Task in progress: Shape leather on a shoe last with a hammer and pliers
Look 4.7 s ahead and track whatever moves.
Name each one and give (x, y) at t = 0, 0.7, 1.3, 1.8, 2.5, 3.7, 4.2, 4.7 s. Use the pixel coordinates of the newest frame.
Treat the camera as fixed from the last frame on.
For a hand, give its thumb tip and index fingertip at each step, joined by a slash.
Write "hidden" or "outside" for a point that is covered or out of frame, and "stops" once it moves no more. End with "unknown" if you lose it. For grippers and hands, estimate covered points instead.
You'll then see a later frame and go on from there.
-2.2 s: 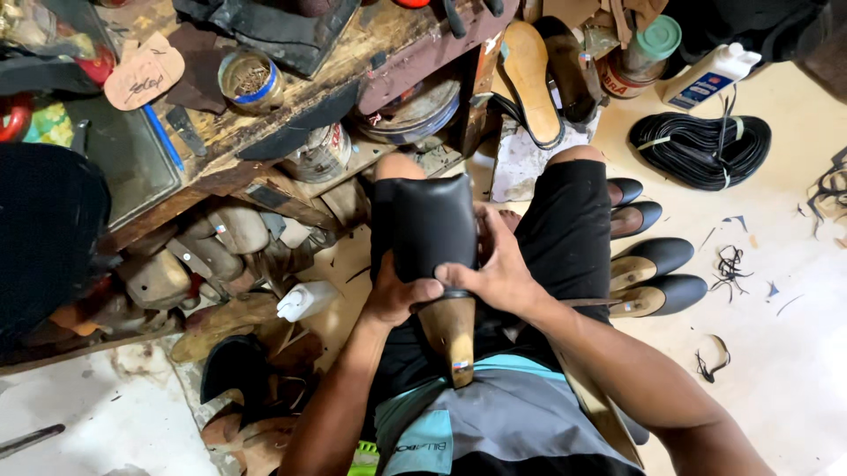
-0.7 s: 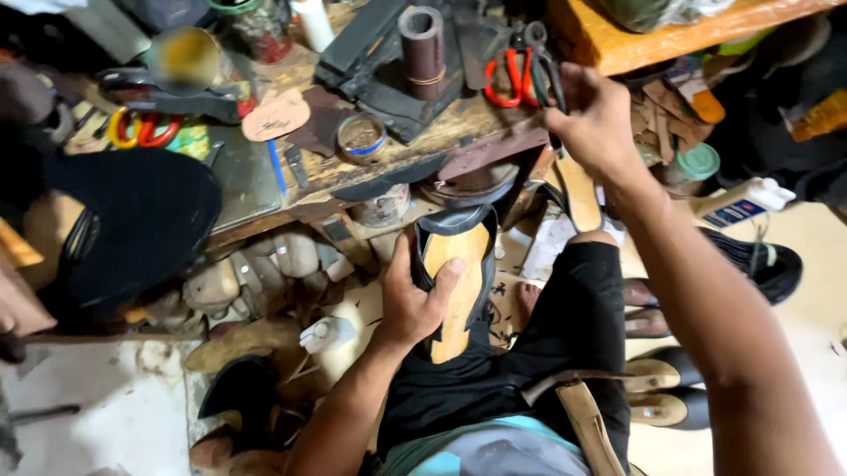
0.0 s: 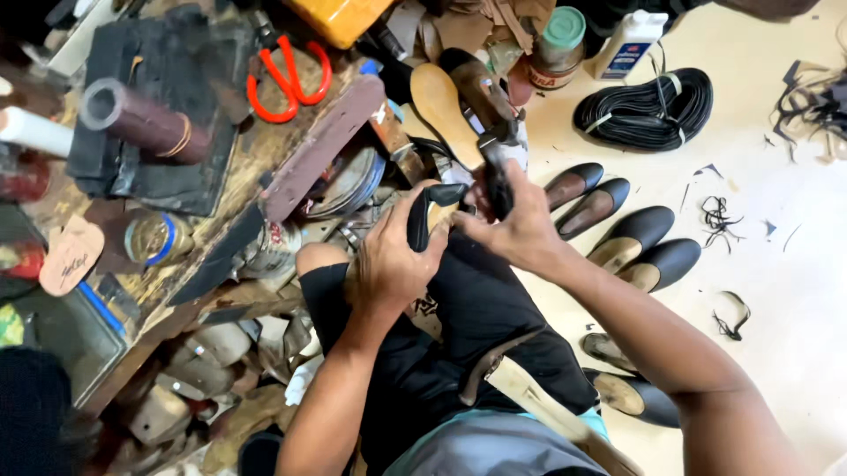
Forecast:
wooden shoe last with black leather upper: (421, 235) (421, 243) (415, 252) (418, 249) (426, 244) (433, 261) (428, 239) (436, 228)
black-handled metal pliers: (495, 172) (470, 179) (461, 213) (480, 190) (485, 215) (487, 268) (460, 251) (482, 226)
left hand: (444, 218)/(428, 180) (445, 232)/(439, 193) (442, 233)/(436, 198) (438, 230)/(442, 187) (451, 238)/(459, 189) (443, 268)/(448, 244) (441, 240)/(443, 211) (449, 231)/(449, 199)
right hand: (458, 213)/(477, 175) (445, 225)/(463, 185) (449, 224)/(464, 197) (462, 214)/(466, 185) (463, 217)/(466, 202) (479, 300)/(501, 340) (454, 271)/(457, 298) (474, 256)/(501, 289)

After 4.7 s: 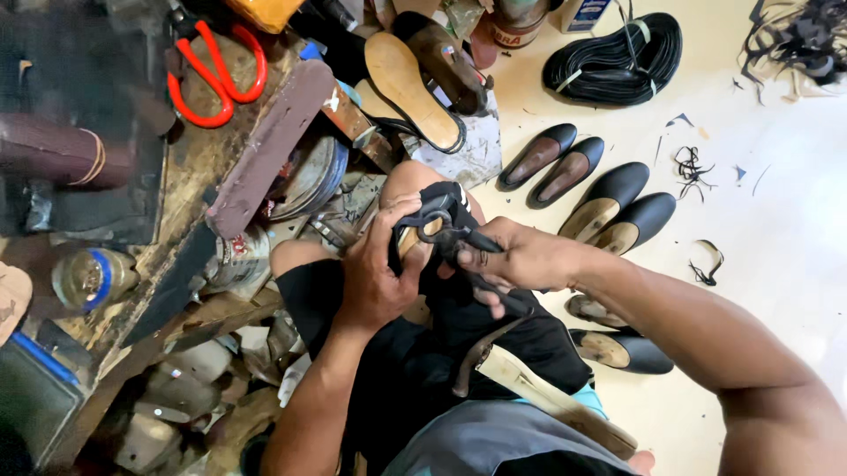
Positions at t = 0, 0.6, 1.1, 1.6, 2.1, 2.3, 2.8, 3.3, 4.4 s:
wooden shoe last with black leather upper: (410, 235) (410, 224) (407, 224) (405, 241) (404, 248) (391, 248) (389, 246) (400, 235) (375, 227)
black-handled metal pliers: (461, 243) (457, 228) (460, 222) (465, 246) (479, 245) (469, 240) (471, 216) (458, 250) (439, 225)
left hand: (425, 237)/(421, 201) (426, 216)/(427, 183) (427, 219)/(424, 183) (424, 238)/(424, 195) (420, 252)/(439, 213) (411, 238)/(425, 199) (419, 233)/(422, 194) (416, 232)/(410, 177) (389, 243)/(352, 191)
right hand: (455, 258)/(487, 292) (453, 242)/(471, 276) (449, 235)/(473, 269) (458, 262)/(474, 284) (487, 268)/(508, 278) (470, 255)/(474, 250) (489, 243)/(499, 239) (449, 256)/(450, 286) (441, 250)/(453, 239)

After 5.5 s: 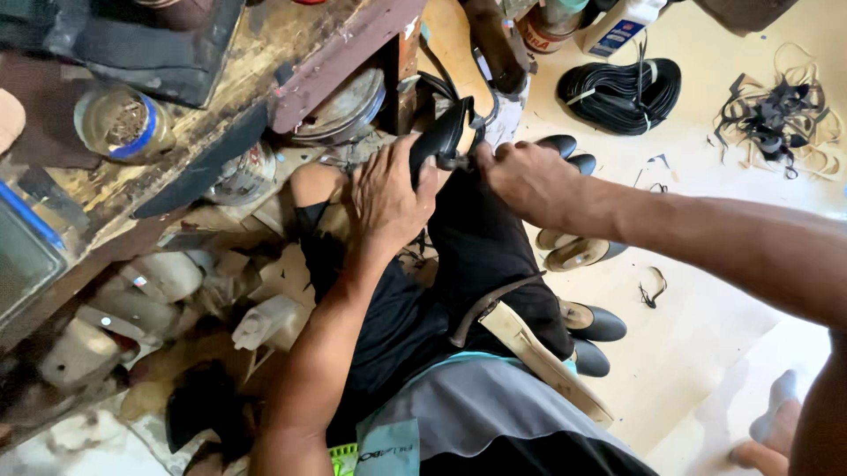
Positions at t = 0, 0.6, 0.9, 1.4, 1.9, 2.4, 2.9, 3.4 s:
wooden shoe last with black leather upper: (423, 159) (428, 161) (436, 154) (440, 159) (447, 157) (455, 153) (451, 166) (456, 169)
black-handled metal pliers: (463, 163) (475, 161) (477, 156) (490, 168) (488, 164) (492, 163) (496, 175) (499, 173)
left hand: (432, 161)/(417, 134) (446, 159)/(427, 135) (455, 154)/(437, 129) (457, 152)/(439, 138) (463, 172)/(441, 139) (465, 155)/(454, 134) (470, 167)/(455, 147) (474, 170)/(460, 152)
right hand: (498, 176)/(492, 151) (507, 171)/(493, 144) (517, 164)/(497, 136) (500, 176)/(498, 155) (518, 187)/(512, 174) (520, 183)/(512, 142) (530, 193)/(517, 166) (526, 190)/(515, 166)

